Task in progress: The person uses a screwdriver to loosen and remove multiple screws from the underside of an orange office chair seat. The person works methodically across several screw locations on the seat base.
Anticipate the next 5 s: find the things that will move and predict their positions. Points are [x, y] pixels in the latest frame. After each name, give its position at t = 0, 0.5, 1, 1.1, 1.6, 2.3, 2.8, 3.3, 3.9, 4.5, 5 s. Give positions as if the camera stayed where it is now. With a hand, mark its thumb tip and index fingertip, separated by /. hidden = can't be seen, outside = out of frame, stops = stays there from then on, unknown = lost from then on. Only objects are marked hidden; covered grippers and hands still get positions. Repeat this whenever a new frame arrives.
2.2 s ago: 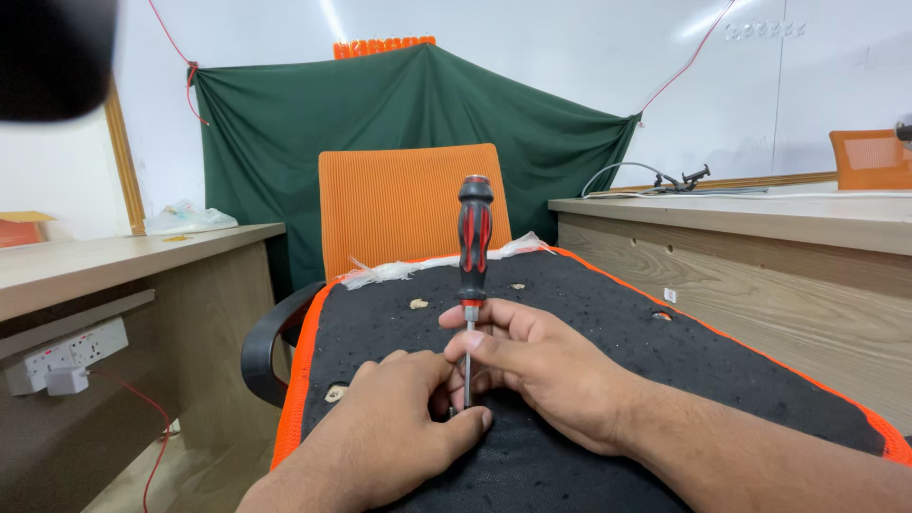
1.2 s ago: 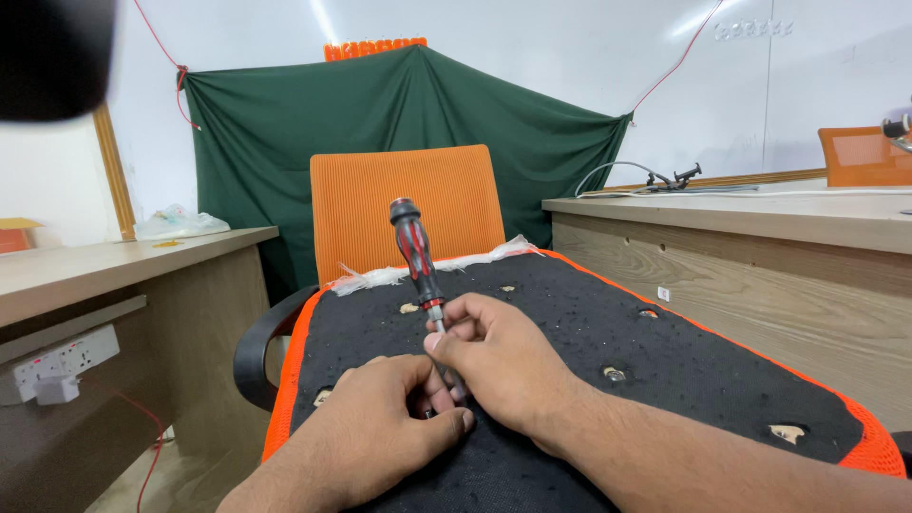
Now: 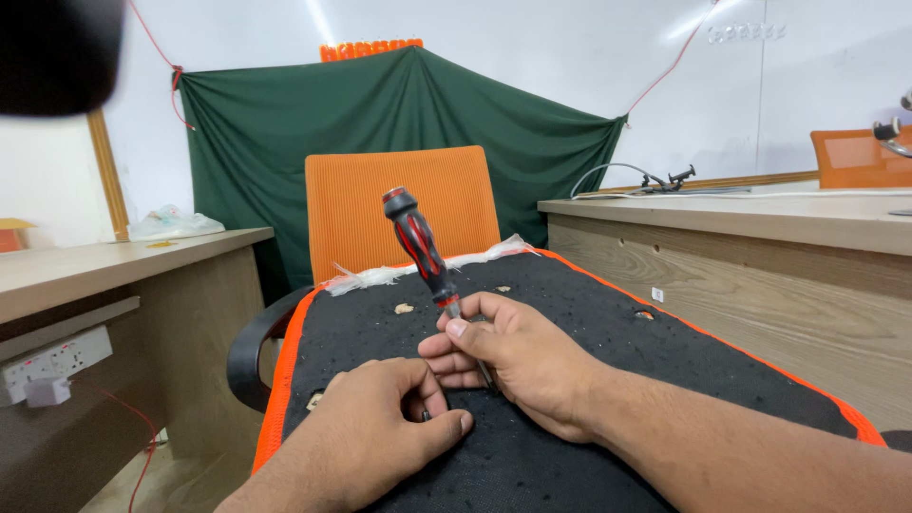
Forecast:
red and black screwdriver: [442, 288] [443, 293] [429, 279] [428, 278] [430, 281] [429, 289] [425, 287] [447, 285] [501, 284] [471, 342] [442, 356]
small dark screw: [425, 415] [425, 412] [425, 409] [425, 408] hidden hidden hidden hidden hidden [449, 420] hidden
left hand: [465, 425]/[423, 430] [459, 429]/[431, 433] [463, 420]/[420, 425] [466, 422]/[430, 427] [467, 412]/[427, 424] [454, 409]/[450, 417] [455, 403]/[446, 402] [472, 409]/[433, 430] [467, 425]/[426, 434] [435, 319]/[415, 338] [421, 386]/[398, 395]
right hand: [452, 321]/[442, 329] [451, 319]/[444, 330] [436, 310]/[421, 319] [436, 312]/[416, 323] [441, 318]/[417, 330] [435, 337]/[423, 349] [430, 338]/[401, 351] [438, 322]/[421, 345] [468, 308]/[456, 334] [493, 363]/[498, 343] [445, 435]/[464, 419]

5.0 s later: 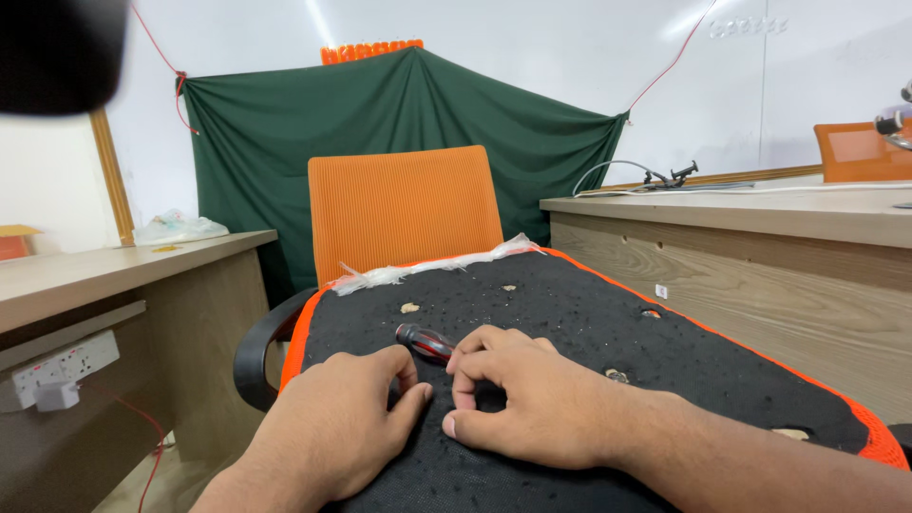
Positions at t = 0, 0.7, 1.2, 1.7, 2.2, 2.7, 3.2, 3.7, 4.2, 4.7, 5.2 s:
left hand: [426, 389]/[404, 398] [436, 352]/[421, 374] [436, 359]/[422, 383] stops
right hand: [451, 438]/[470, 421] [463, 444]/[441, 437] [460, 436]/[443, 432] [464, 438]/[455, 431] [461, 429]/[458, 421] [468, 430]/[455, 408] [465, 445]/[446, 432] [471, 444]/[452, 432] [472, 441]/[459, 420] [467, 438]/[444, 404] [475, 436]/[437, 426]

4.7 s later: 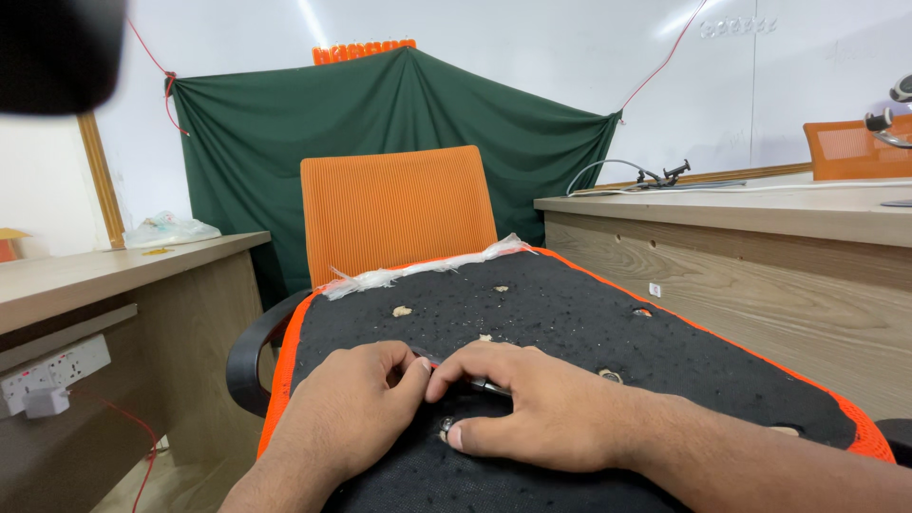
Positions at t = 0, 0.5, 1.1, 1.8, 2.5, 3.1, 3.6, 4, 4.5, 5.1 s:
red and black screwdriver: [463, 378] [463, 378] [463, 378] [460, 369] [533, 272] [543, 274] [522, 266] [531, 255] [557, 224] [564, 266]
left hand: [429, 362]/[411, 392] [426, 363]/[411, 392] [424, 359]/[410, 390] [458, 397]/[458, 413] [472, 403]/[446, 415] [463, 426]/[451, 431] [480, 400]/[439, 415] [436, 360]/[398, 371] [444, 386]/[420, 407] [454, 393]/[440, 407]
right hand: [458, 443]/[435, 408] [466, 440]/[429, 431] [461, 423]/[443, 422] [482, 388]/[480, 358] [538, 291]/[528, 268] [552, 293]/[545, 279] [509, 291]/[500, 274] [517, 275]/[518, 258] [539, 243]/[536, 237] [550, 284]/[555, 271]

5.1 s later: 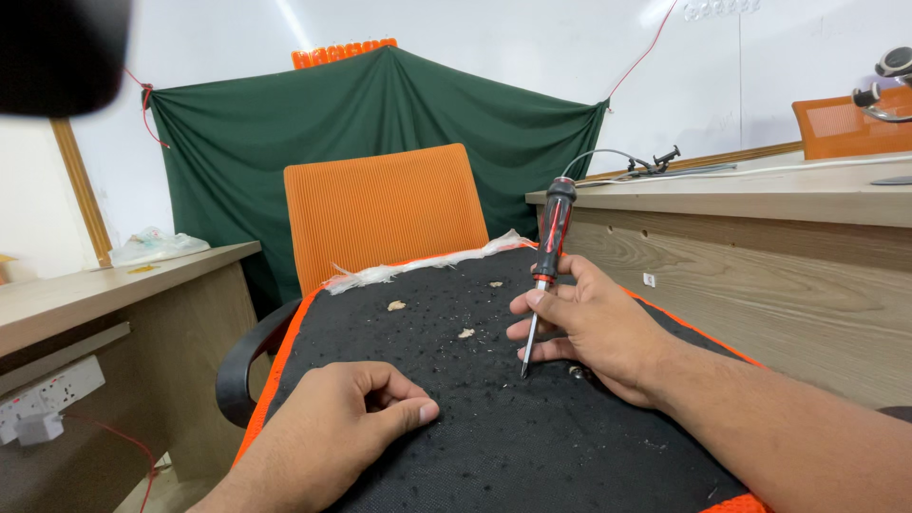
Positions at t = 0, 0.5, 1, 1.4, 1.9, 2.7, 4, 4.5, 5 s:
red and black screwdriver: [546, 268] [551, 270] [551, 271] [549, 275] [552, 273] [549, 276] [531, 279] [529, 278] [469, 255]
left hand: [436, 407]/[423, 422] [432, 412]/[409, 428] [434, 409]/[422, 421] [438, 408]/[406, 429] [429, 404]/[397, 414] [384, 412]/[363, 370] [411, 371]/[410, 362] [422, 390]/[415, 389] [420, 418]/[413, 383]
right hand: [532, 287]/[538, 272] [537, 289]/[541, 275] [538, 292]/[542, 278] [534, 293]/[535, 287] [534, 293]/[536, 289] [535, 296]/[536, 284] [520, 299]/[526, 281] [515, 297]/[522, 277] [455, 288]/[461, 266]

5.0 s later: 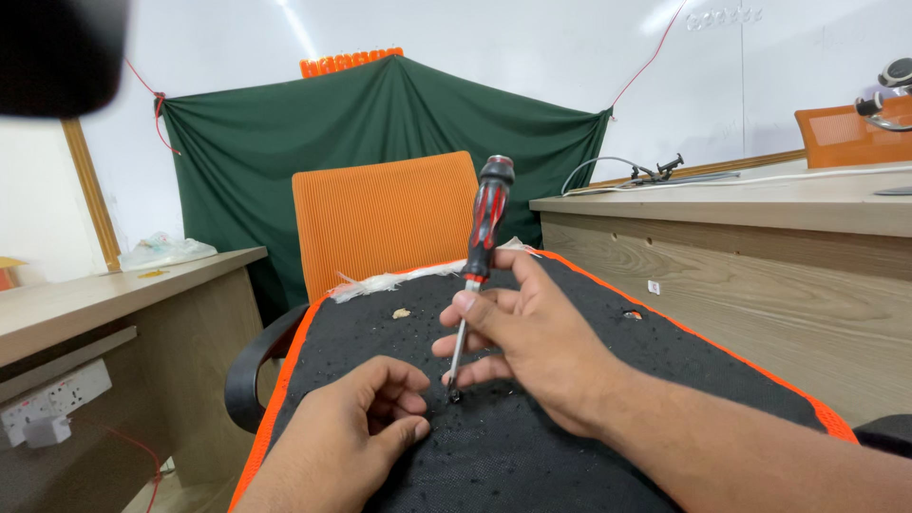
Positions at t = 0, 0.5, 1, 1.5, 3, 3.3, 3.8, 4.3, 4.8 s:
red and black screwdriver: [477, 265] [465, 297] [470, 297] [471, 293] [404, 287] [387, 289] [412, 286] [416, 285] [408, 293]
left hand: [429, 425]/[422, 390] [431, 428]/[433, 371] [412, 460]/[433, 374] [435, 412]/[424, 358] [444, 422]/[413, 398] [435, 425]/[397, 426] [430, 417]/[397, 413] [413, 424]/[405, 384] [385, 419]/[402, 380]
right hand: [465, 298]/[469, 276] [459, 334]/[455, 296] [466, 334]/[462, 300] [463, 329]/[459, 293] [403, 357]/[398, 352] [387, 364]/[393, 358] [397, 366]/[407, 361] [401, 357]/[403, 355] [393, 377]/[408, 372]

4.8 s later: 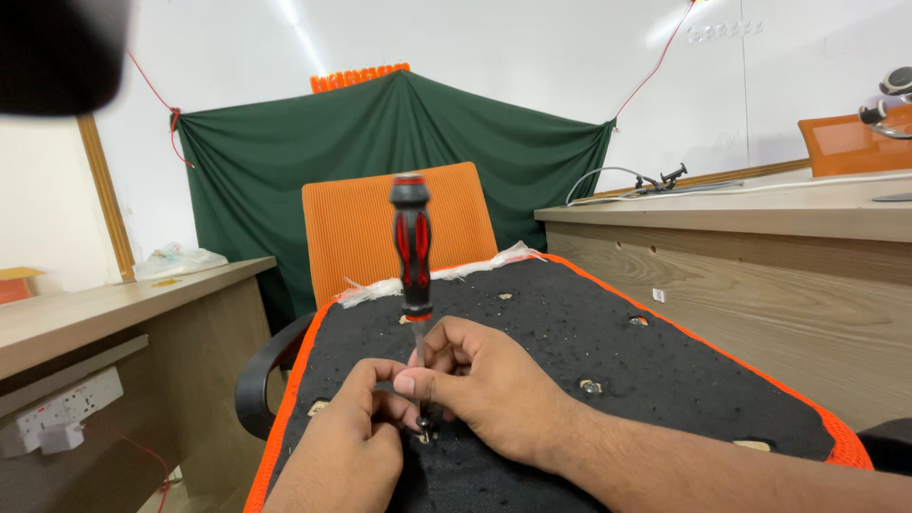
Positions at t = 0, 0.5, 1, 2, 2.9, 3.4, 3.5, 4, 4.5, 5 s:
left hand: [394, 422]/[410, 384] [399, 419]/[406, 387] [402, 423]/[407, 389] [398, 417]/[398, 378] [405, 419]/[403, 376] [409, 411]/[406, 375] [411, 413]/[403, 379] [419, 412]/[408, 378] [406, 418]/[412, 392] [415, 409]/[417, 386]
right hand: [402, 380]/[416, 376] [410, 375]/[415, 373] [413, 377]/[419, 376] [411, 379]/[414, 380] [417, 369]/[406, 370] [425, 370]/[404, 373] [421, 369]/[401, 371] [416, 378]/[407, 381] [417, 383]/[418, 381] [418, 375]/[410, 380]

